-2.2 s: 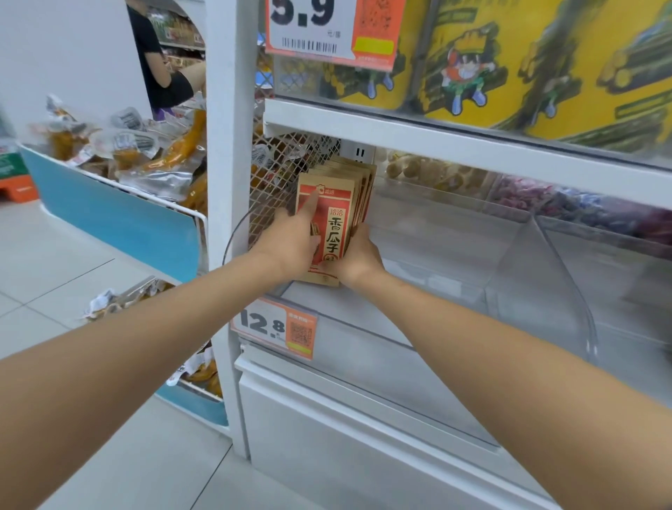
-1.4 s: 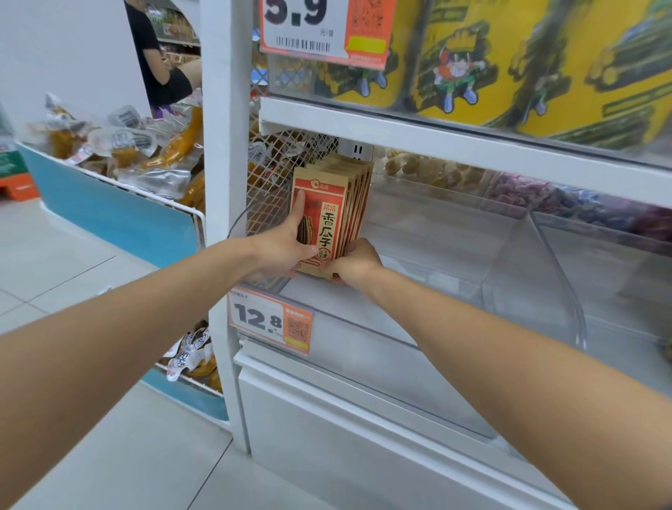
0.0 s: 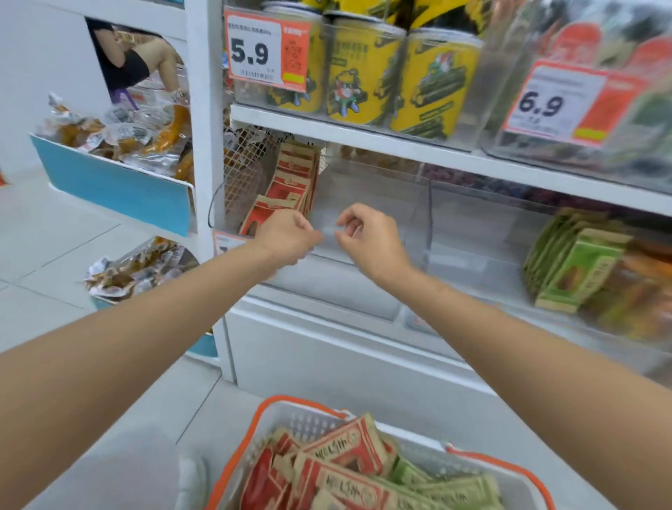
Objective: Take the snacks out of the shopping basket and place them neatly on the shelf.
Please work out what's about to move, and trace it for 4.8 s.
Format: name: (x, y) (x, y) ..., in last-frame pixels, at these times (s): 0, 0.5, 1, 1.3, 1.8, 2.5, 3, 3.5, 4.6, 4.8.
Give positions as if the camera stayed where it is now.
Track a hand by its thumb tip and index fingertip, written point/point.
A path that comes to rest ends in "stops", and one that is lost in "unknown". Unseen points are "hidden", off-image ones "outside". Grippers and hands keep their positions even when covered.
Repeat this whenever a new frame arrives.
stack of red sunflower seed packets: (286, 189) (286, 189) (286, 189) (286, 189) (286, 189) (286, 189) (286, 189) (286, 189) (295, 179) (295, 181)
red sunflower seed packet: (341, 488) (341, 488) (339, 492) (356, 480) (358, 415) (365, 371) (319, 207) (265, 221) (275, 204) (275, 201)
left hand: (322, 237)/(314, 242) (364, 432)/(357, 440) (339, 440)/(341, 442) (338, 412)/(317, 433) (344, 394)/(346, 382) (351, 344)/(351, 349) (300, 194)/(302, 181) (257, 202)/(260, 190) (271, 196)/(256, 154) (277, 199)/(251, 157)
right hand: (340, 235)/(339, 230) (408, 467)/(394, 461) (373, 501)/(378, 489) (387, 457)/(386, 462) (386, 456)/(386, 423) (366, 383)/(355, 378) (322, 218)/(319, 214) (261, 253)/(265, 240) (264, 230)/(298, 204) (269, 235)/(296, 206)

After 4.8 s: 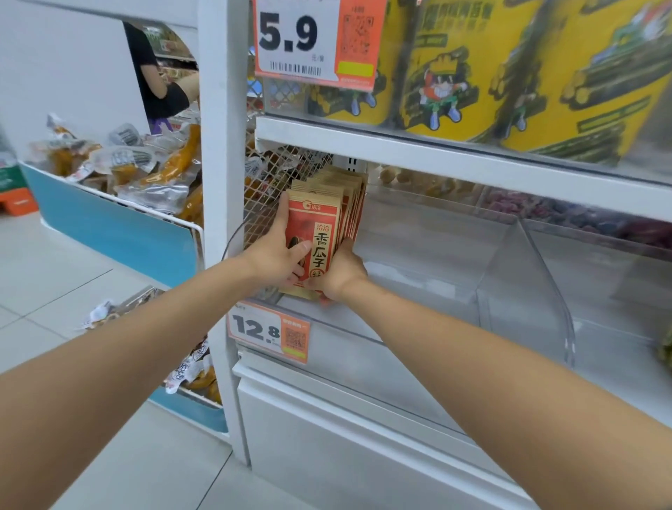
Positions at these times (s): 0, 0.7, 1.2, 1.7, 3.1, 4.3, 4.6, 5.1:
stack of red sunflower seed packets: (336, 216) (335, 218) (334, 218) (335, 218) (333, 215) (325, 224) stops
red sunflower seed packet: (310, 242) (305, 241) (305, 248) (308, 241) (304, 249) (297, 297) stops
left hand: (313, 241)/(282, 187) (302, 254)/(276, 190) (296, 250)/(284, 196) (296, 261)/(286, 202) (289, 255)/(278, 189) outside outside outside
right hand: (300, 286)/(335, 247) (312, 283)/(326, 267) (305, 296)/(319, 279) (308, 289)/(322, 271) (325, 301)/(338, 290) outside outside outside

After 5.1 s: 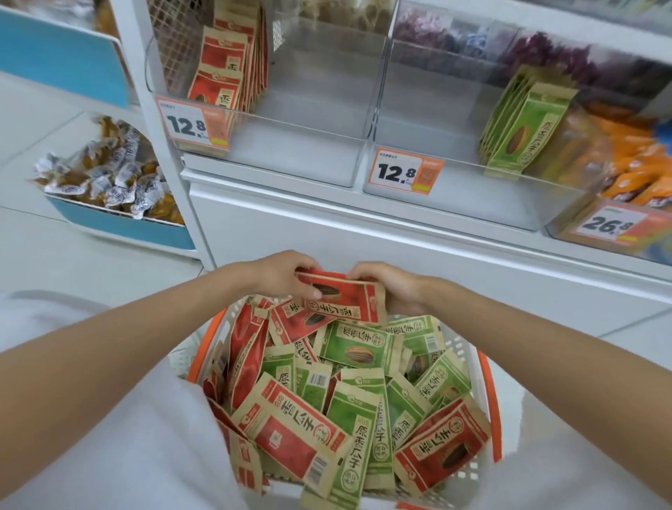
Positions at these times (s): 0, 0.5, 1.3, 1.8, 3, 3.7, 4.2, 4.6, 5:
stack of red sunflower seed packets: (231, 55) (231, 55) (231, 55) (231, 55) (245, 49) (244, 53) (247, 54) (246, 56) (239, 58)
red sunflower seed packet: (341, 298) (332, 241) (220, 47) (212, 87) (214, 78) (211, 78) (215, 74) (211, 74) (220, 99)
left hand: (324, 296)/(327, 284) (316, 237)/(315, 251) (203, 48)/(204, 61) (178, 79)/(194, 85) (199, 58)/(194, 14) (190, 61)/outside (194, 68)/(200, 4) (185, 61)/(199, 1) (206, 51)/(197, 39)
right hand: (345, 276)/(336, 303) (346, 249)/(347, 242) (238, 47)/(251, 44) (214, 129)/(212, 124) (220, 119)/(228, 108) (223, 129)/(230, 117) (226, 118)/(238, 107) (234, 135)/(233, 124) (252, 103)/(258, 91)

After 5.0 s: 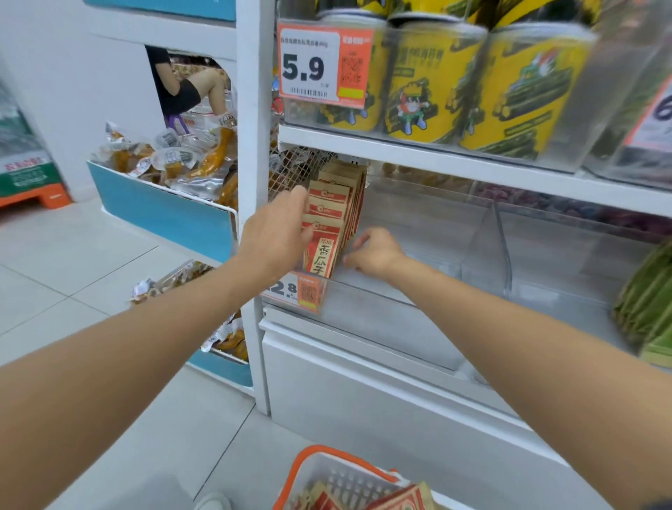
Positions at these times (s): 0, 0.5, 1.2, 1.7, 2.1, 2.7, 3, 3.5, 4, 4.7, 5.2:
left hand: (312, 221)/(306, 211) (411, 414)/(400, 421) outside (543, 508)/(524, 492) outside outside outside outside (637, 460)/(646, 465) outside outside
right hand: (346, 261)/(356, 253) (456, 462)/(444, 453) outside outside outside outside outside outside outside/(662, 470) outside outside

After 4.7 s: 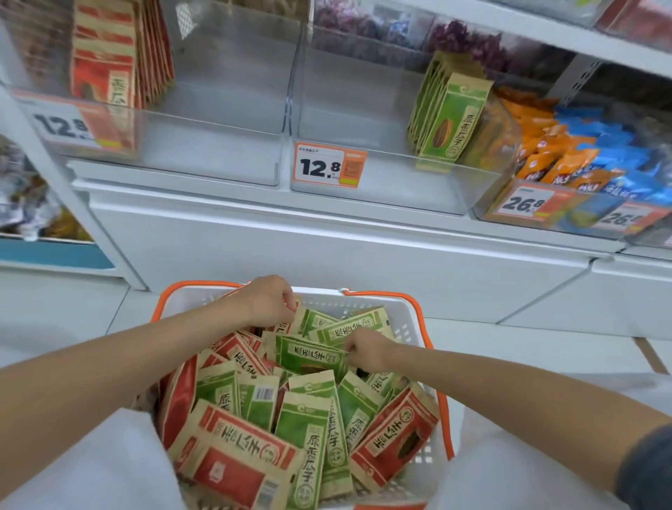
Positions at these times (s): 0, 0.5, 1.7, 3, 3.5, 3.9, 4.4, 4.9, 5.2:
green sunflower seed packet: (307, 355) (338, 270) (457, 134) (456, 128) stops
green sunflower seed packet: (383, 382) (383, 382) (383, 382) (383, 382) (383, 382) (391, 374) (373, 304) (358, 278) (404, 225)
left hand: (293, 313)/(293, 310) (311, 271)/(315, 275) (449, 123)/(440, 117) (342, 262)/(338, 260) (289, 325)/(294, 327) (307, 331)/(310, 328) (315, 314)/(305, 315) (340, 275)/(339, 268) (389, 205)/(392, 199)
right hand: (351, 357)/(361, 360) (381, 288)/(372, 293) (487, 111)/(492, 86) (369, 275)/(362, 257) (408, 354)/(385, 342) (403, 354)/(399, 352) (398, 280)/(399, 284) (388, 274)/(384, 251) (430, 213)/(428, 193)

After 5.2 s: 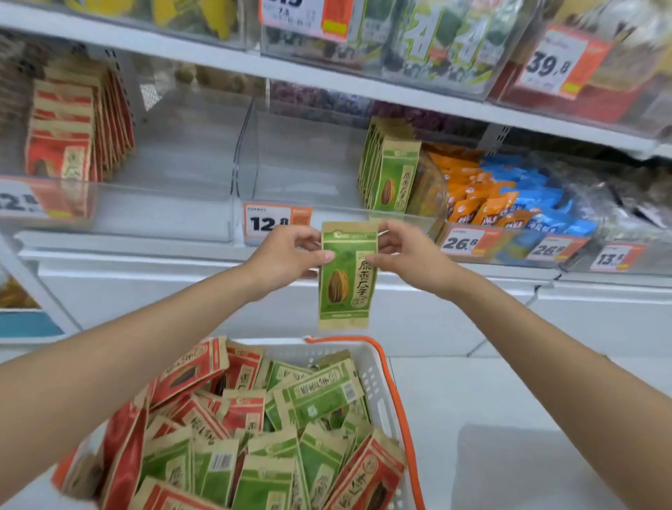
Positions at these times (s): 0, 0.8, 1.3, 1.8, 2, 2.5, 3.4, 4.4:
green sunflower seed packet: (348, 273) (402, 191) (400, 189) (400, 183) stops
green sunflower seed packet: (318, 394) (318, 394) (318, 394) (318, 394) (318, 394) (312, 393) (307, 329) (406, 198)
left hand: (332, 256)/(333, 251) (393, 182)/(386, 175) (391, 183)/(377, 182) (335, 268)/(330, 267) (279, 344)/(274, 340) (261, 367)/(263, 363) (293, 322)/(289, 311) (397, 193)/(387, 183)
right hand: (370, 261)/(367, 242) (419, 178)/(424, 158) (417, 179)/(427, 143) (356, 283)/(349, 271) (323, 360)/(313, 347) (326, 409)/(303, 371) (319, 309)/(315, 284) (430, 180)/(426, 164)

